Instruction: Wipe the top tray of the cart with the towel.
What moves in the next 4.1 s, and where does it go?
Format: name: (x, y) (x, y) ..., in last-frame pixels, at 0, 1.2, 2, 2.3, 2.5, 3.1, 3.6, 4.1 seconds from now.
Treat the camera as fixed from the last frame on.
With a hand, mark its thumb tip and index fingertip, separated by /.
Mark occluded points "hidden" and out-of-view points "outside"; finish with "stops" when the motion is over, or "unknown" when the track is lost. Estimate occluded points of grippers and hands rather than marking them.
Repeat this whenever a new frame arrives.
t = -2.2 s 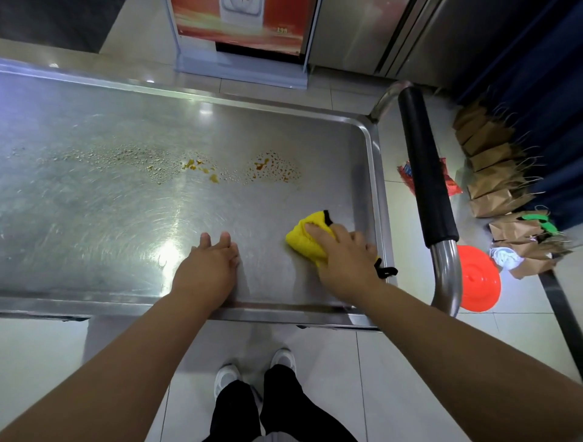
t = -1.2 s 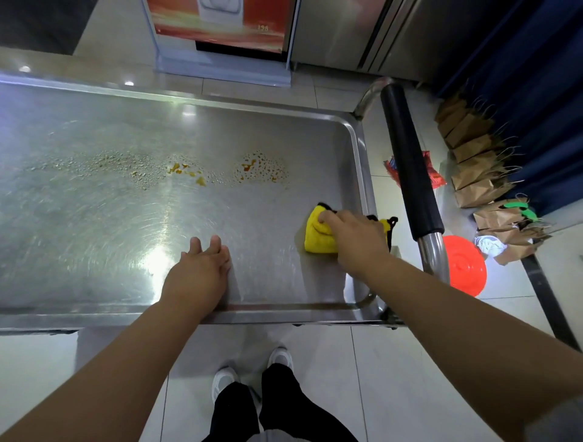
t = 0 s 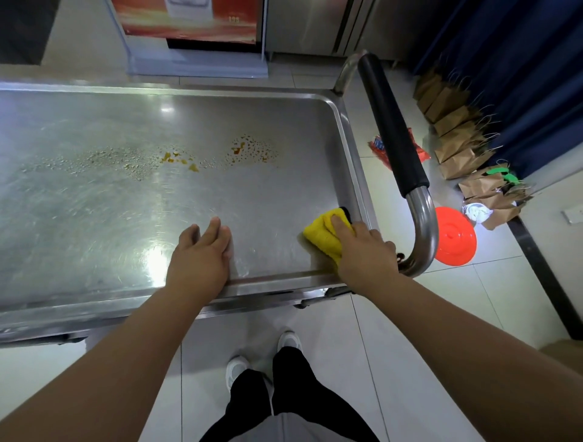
yellow towel with black trim: (330, 233) (327, 255) (327, 256) (308, 260) (344, 257) (304, 260) (336, 262) (289, 272)
left hand: (226, 247)/(222, 230) (243, 270)/(240, 259) (234, 285)/(234, 277) (236, 284)/(236, 272) (236, 285)/(235, 279) (228, 289)/(227, 291) (220, 298)/(222, 284) (206, 310)/(216, 291)
right hand: (345, 255)/(337, 214) (328, 284)/(335, 234) (333, 315)/(339, 255) (315, 304)/(317, 252) (354, 305)/(357, 259) (308, 308)/(312, 258) (333, 297)/(336, 251) (288, 301)/(290, 256)

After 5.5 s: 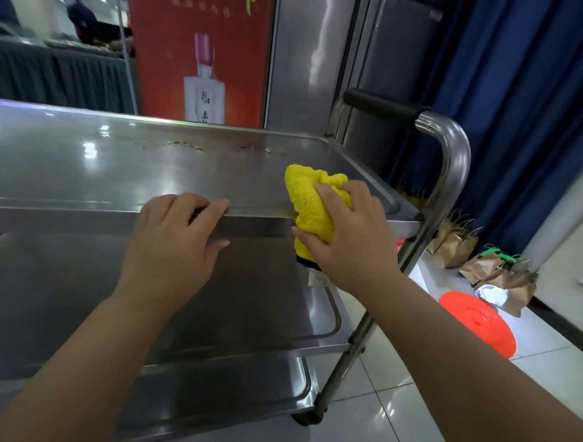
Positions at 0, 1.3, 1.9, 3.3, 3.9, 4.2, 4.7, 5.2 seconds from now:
yellow towel with black trim: (315, 210) (326, 223) (250, 224) (213, 255) (261, 252) (192, 260) (199, 256) (129, 266)
left hand: (221, 232)/(216, 202) (200, 247)/(200, 206) (155, 239)/(150, 211) (118, 259)/(116, 249) (112, 263)/(109, 247) (109, 260)/(107, 243) (2, 271)/outside (12, 274)/(2, 257)
right hand: (297, 230)/(319, 191) (303, 249)/(335, 185) (208, 249)/(247, 197) (200, 220)/(210, 214) (264, 217)/(272, 217) (190, 219)/(202, 226) (201, 216)/(216, 219) (132, 222)/(153, 232)

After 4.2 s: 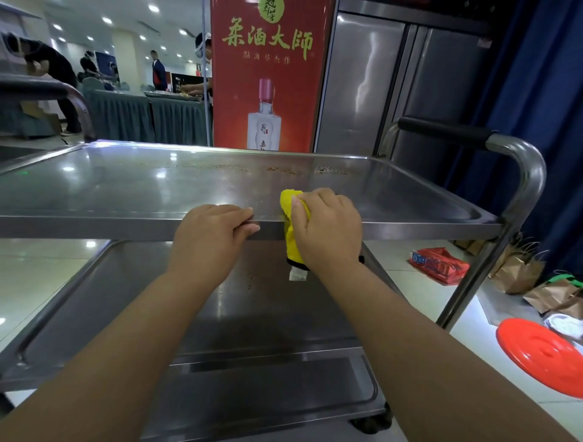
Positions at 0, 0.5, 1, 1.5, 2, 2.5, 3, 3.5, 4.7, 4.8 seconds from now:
yellow towel with black trim: (295, 228) (300, 226) (261, 227) (301, 225) (267, 229) (296, 232) (242, 236) (303, 230) (275, 234) (291, 234)
left hand: (254, 220)/(249, 213) (202, 223)/(191, 213) (208, 223)/(198, 217) (223, 222)/(229, 215) (203, 238)/(191, 222) (200, 243)/(187, 224) (201, 245)/(187, 228) (237, 242)/(227, 227) (193, 243)/(179, 225) (187, 238)/(173, 223)
right hand: (298, 199)/(300, 208) (305, 198)/(309, 204) (269, 198)/(273, 208) (311, 195)/(310, 203) (275, 199)/(276, 206) (299, 206)/(303, 201) (246, 208)/(252, 210) (312, 199)/(316, 206) (276, 207)/(283, 204) (293, 206)/(299, 204)

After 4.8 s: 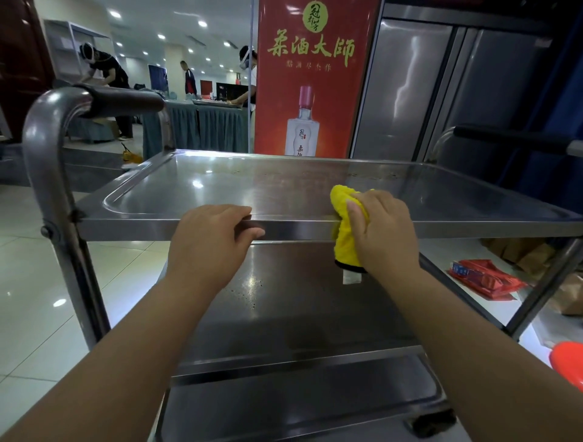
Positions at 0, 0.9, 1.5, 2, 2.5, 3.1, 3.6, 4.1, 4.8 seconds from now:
yellow towel with black trim: (347, 228) (321, 224) (275, 223) (327, 223) (265, 227) (230, 228) (235, 237) (206, 238) (168, 240)
left hand: (262, 226)/(249, 213) (245, 224)/(228, 213) (244, 222)/(226, 217) (220, 220)/(204, 204) (206, 223)/(200, 207) (163, 227)/(174, 212) (116, 223)/(118, 205) (76, 196)/(38, 136) (73, 201)/(18, 128)
right hand: (352, 202)/(354, 201) (325, 197)/(328, 200) (277, 195)/(281, 201) (333, 194)/(336, 201) (262, 201)/(269, 200) (226, 203)/(234, 191) (224, 252)/(238, 200) (187, 254)/(209, 204) (156, 243)/(165, 200)

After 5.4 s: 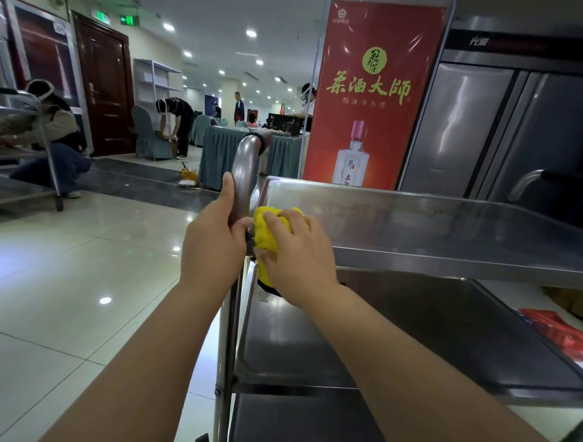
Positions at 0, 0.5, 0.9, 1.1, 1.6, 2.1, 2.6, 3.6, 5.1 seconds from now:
yellow towel with black trim: (268, 246) (342, 258) (280, 245) (289, 245) (380, 256) (378, 280) (353, 264) (308, 99) (301, 83)
left hand: (244, 214)/(225, 165) (247, 216)/(230, 168) (248, 214)/(233, 166) (250, 212)/(235, 167) (252, 209)/(237, 165) (242, 261)/(234, 231) (221, 261)/(212, 237) (225, 78)/(222, 67) (237, 62)/(245, 59)
right hand: (263, 255)/(269, 224) (337, 254)/(342, 229) (278, 248)/(279, 222) (288, 247)/(289, 221) (374, 262)/(379, 229) (368, 276)/(383, 237) (347, 260)/(361, 224) (304, 81)/(317, 66) (301, 69)/(318, 71)

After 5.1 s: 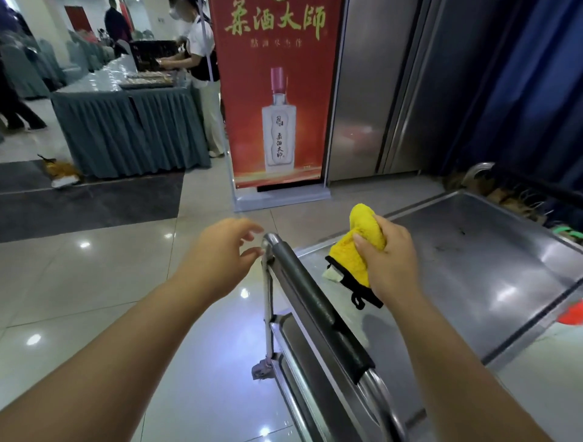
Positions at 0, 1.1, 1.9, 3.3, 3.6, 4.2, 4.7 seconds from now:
yellow towel with black trim: (357, 251) (282, 256) (250, 290) (271, 271) (271, 274) (271, 276) (295, 314)
left hand: (262, 246)/(263, 226) (246, 231)/(254, 223) (252, 245)/(257, 223) (264, 255)/(269, 246) (265, 255)/(266, 251) (266, 255)/(269, 239) (265, 256)/(264, 253)
right hand: (354, 235)/(363, 217) (279, 248)/(307, 232) (243, 296)/(259, 276) (267, 274)/(276, 261) (269, 275)/(278, 262) (268, 273)/(277, 260) (291, 308)/(308, 304)

